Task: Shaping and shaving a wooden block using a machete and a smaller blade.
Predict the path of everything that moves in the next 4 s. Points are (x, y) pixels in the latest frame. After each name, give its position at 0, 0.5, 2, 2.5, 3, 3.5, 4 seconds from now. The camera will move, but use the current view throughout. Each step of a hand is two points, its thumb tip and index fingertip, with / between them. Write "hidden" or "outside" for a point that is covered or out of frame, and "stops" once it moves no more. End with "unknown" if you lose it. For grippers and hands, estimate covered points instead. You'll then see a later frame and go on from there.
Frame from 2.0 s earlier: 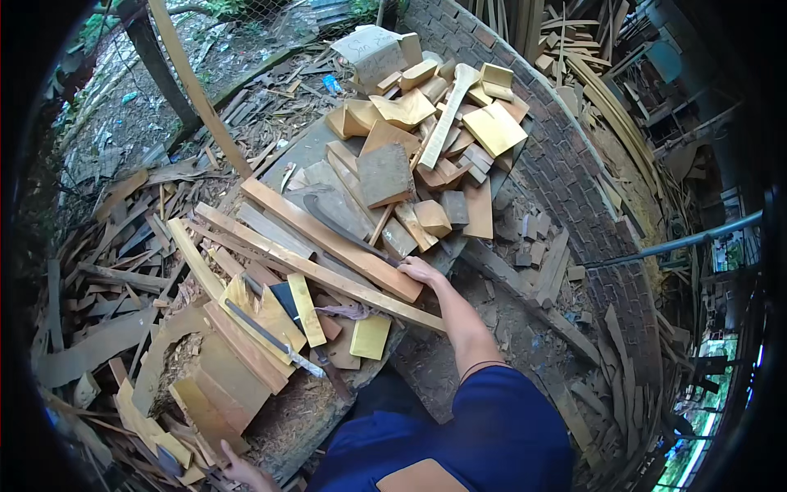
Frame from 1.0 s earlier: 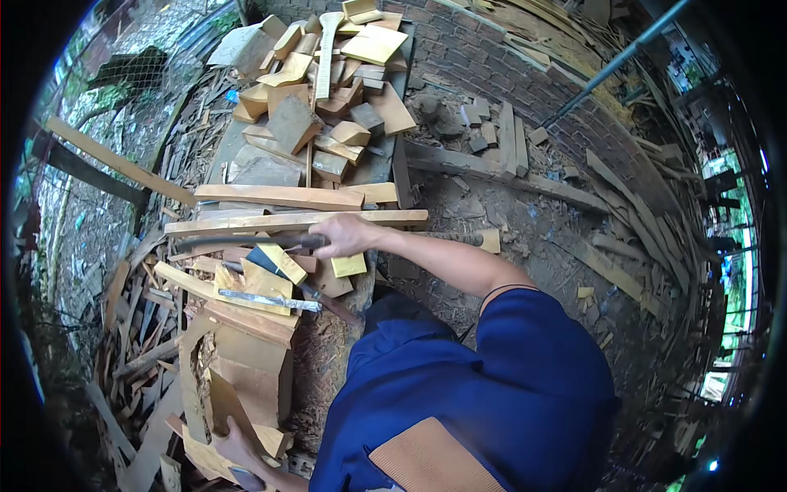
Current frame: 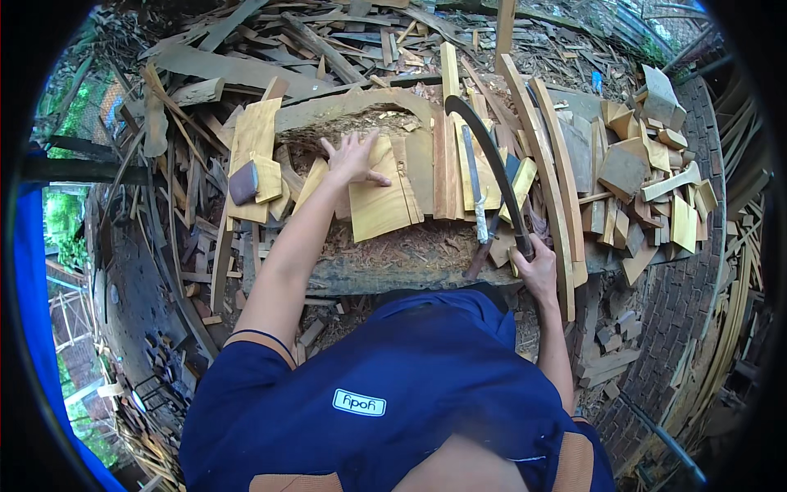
long-handled hooked machete: (502, 178) (486, 172) (448, 116) (442, 149) (423, 151) (455, 85) (407, 142)
yellow wooden block with a rough edge: (381, 194) (374, 187) (387, 146) (393, 148) (385, 151) (363, 147) (360, 147)
left hand: (389, 189)/(371, 131) (359, 188)/(349, 165) (390, 139)/(378, 127) (398, 136)/(384, 126) (385, 142)/(371, 132) (361, 128)/(341, 128) (353, 127)/(347, 128)
right hand: (515, 249)/(525, 250) (500, 230)/(502, 218) (455, 144)/(448, 120) (456, 165)/(441, 159) (438, 176)/(434, 153) (460, 109)/(456, 84) (423, 159)/(414, 153)

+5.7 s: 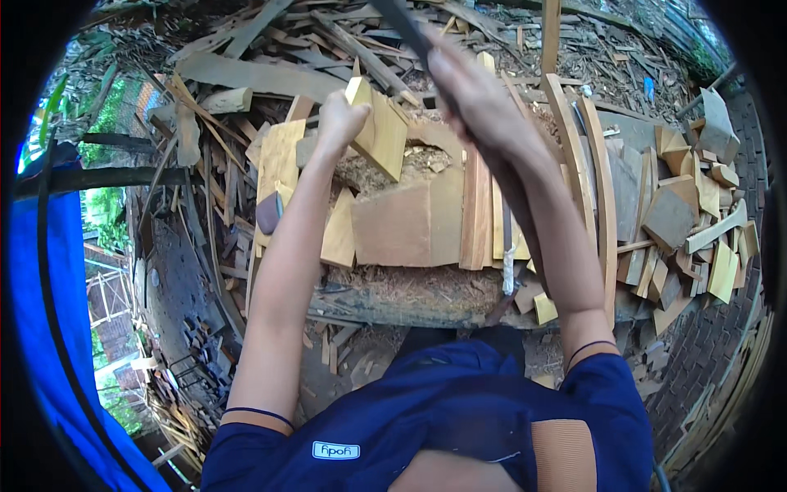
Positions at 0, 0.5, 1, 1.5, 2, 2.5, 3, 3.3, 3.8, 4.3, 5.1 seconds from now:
long-handled hooked machete: (419, 43) (425, 116) (417, 109) (412, 73) (435, 18) (423, 40) (427, 87) (436, 111) (433, 58) (427, 30) (428, 125)
yellow wooden block with a rough edge: (380, 129) (387, 131) (390, 129) (392, 126) (385, 129) (382, 131) (387, 130) (399, 126) (395, 125) (384, 129) (387, 131)
right hand: (442, 68)/(427, 44) (437, 119)/(429, 104) (429, 118)/(423, 94) (435, 107)/(428, 82) (441, 54)/(437, 21) (438, 66)/(428, 40) (442, 100)/(434, 82) (442, 121)/(437, 98) (439, 94)/(436, 69) (431, 59)/(427, 26) (437, 135)/(434, 117)

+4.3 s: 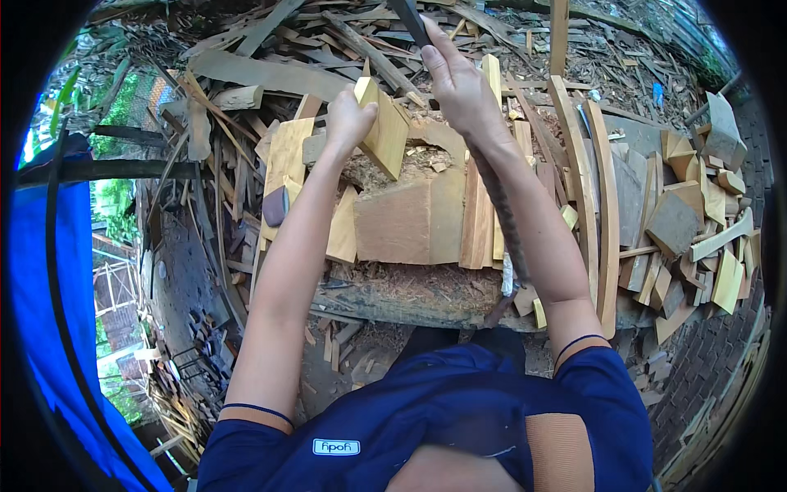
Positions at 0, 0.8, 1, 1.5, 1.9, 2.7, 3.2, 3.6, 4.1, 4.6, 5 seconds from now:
long-handled hooked machete: (419, 33) (427, 125) (438, 96) (425, 116) (426, 125) (477, 197) (594, 238) (624, 257) (622, 278) stops
yellow wooden block with a rough edge: (385, 129) (388, 132) (396, 130) (390, 134) (393, 132) (367, 203) (387, 240) (403, 245) (401, 248) (395, 233) (409, 237)
thin blade with white-wrapped handle: (508, 271) (508, 271) (508, 271) (508, 271) (508, 271) (508, 271) (508, 271) (508, 271) (508, 271) (508, 271) (497, 243)
left hand: (373, 106)/(360, 100) (381, 102)/(367, 96) (376, 102)/(364, 96) (380, 108)/(365, 100) (386, 103)/(368, 95) (364, 229)/(356, 217) (375, 287)/(393, 272) (384, 291)/(402, 277) (358, 242)/(356, 228) (361, 202)/(353, 188) (398, 232)/(368, 213)
right hand: (427, 61)/(424, 29) (438, 136)/(435, 119) (438, 111)/(433, 93) (436, 123)/(432, 112) (438, 135)/(435, 118) (495, 220)/(497, 198) (586, 257)/(603, 245) (615, 284)/(628, 276) (581, 271)/(591, 256) (535, 272)/(540, 260) (513, 262)/(519, 236)

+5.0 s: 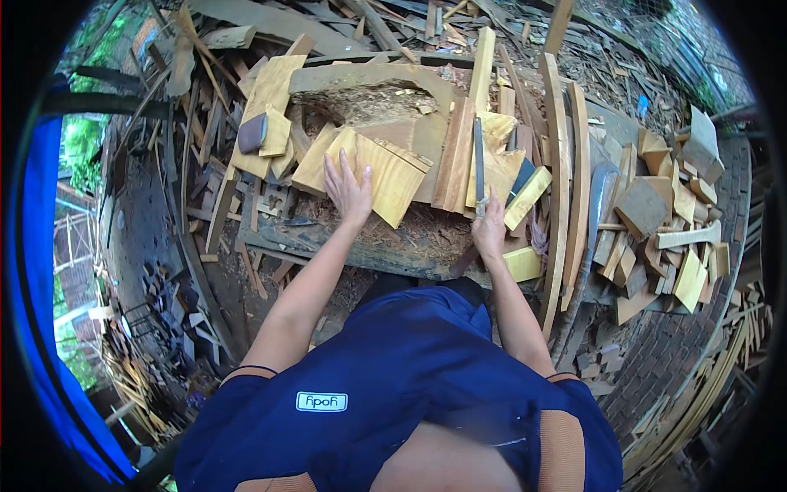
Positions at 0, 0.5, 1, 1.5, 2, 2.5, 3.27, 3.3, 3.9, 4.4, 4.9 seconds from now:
yellow wooden block with a rough edge: (381, 175) (381, 175) (382, 166) (383, 163) (393, 158) (392, 158) (392, 158) (392, 158) hidden hidden (398, 162)
thin blade with white-wrapped handle: (480, 166) (481, 167) (442, 153) (416, 170) (384, 180) (385, 184) (393, 193) (396, 189) (404, 218) (401, 225) (392, 194)
left hand: (371, 169)/(343, 146) (371, 155)/(347, 133) (380, 134)/(365, 114) (380, 146)/(368, 126) (389, 139)/(382, 118) unknown
right hand: (482, 215)/(490, 190) (485, 216)/(493, 200) (464, 205)/(465, 197) (430, 229)/(437, 229) (429, 208)/(437, 209) (429, 202)/(437, 203) (432, 217)/(438, 220) (431, 213)/(437, 216) (435, 237)/(442, 241) (436, 243)/(442, 242) (417, 224)/(424, 228)

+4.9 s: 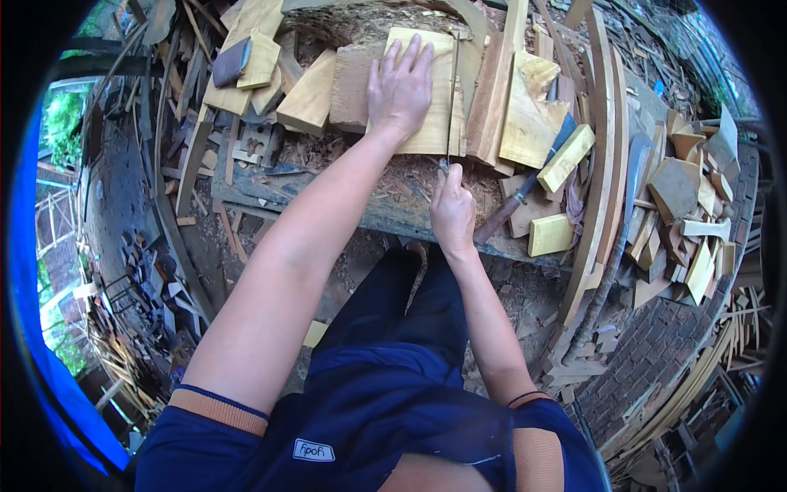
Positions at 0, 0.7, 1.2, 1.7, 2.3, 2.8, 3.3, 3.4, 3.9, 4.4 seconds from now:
yellow wooden block with a rough edge: (418, 93) (413, 85) (419, 87) (413, 86) (405, 87) (407, 84) (405, 82) (413, 84) stops
thin blade with white-wrapped handle: (451, 105) (448, 107) (449, 92) (445, 88) (448, 147) (449, 143) (447, 119) (446, 85) (450, 88) (448, 92)
left hand: (427, 71)/(428, 45) (413, 57)/(405, 32) (420, 60)/(404, 35) (417, 59)/(404, 31) (411, 60)/(395, 32) (410, 60)/(394, 32) (412, 58)/(396, 31) (414, 60)/(399, 32) (421, 60)/(409, 32) (419, 57)/(405, 29)
right hand: (439, 173)/(448, 179) (450, 174)/(457, 178) (448, 164)/(455, 162) (450, 158)/(458, 161) (452, 203)/(458, 207) (455, 204)/(461, 205) (456, 183)/(463, 184) (453, 156)/(461, 160) (447, 161)/(454, 165) (454, 166)/(460, 167)

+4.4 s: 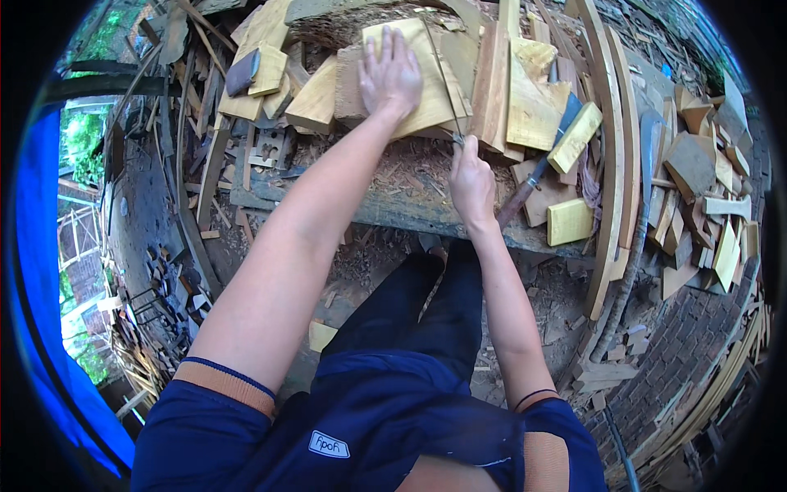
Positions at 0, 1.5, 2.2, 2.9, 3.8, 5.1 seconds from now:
thin blade with white-wrapped handle: (445, 84) (454, 127) (445, 110) (444, 79) stops
right hand: (460, 156)/(466, 156) (462, 181)/(469, 182) (457, 174)/(464, 171) (457, 151)/(464, 153) (457, 148)/(463, 145) (456, 146)/(464, 143)

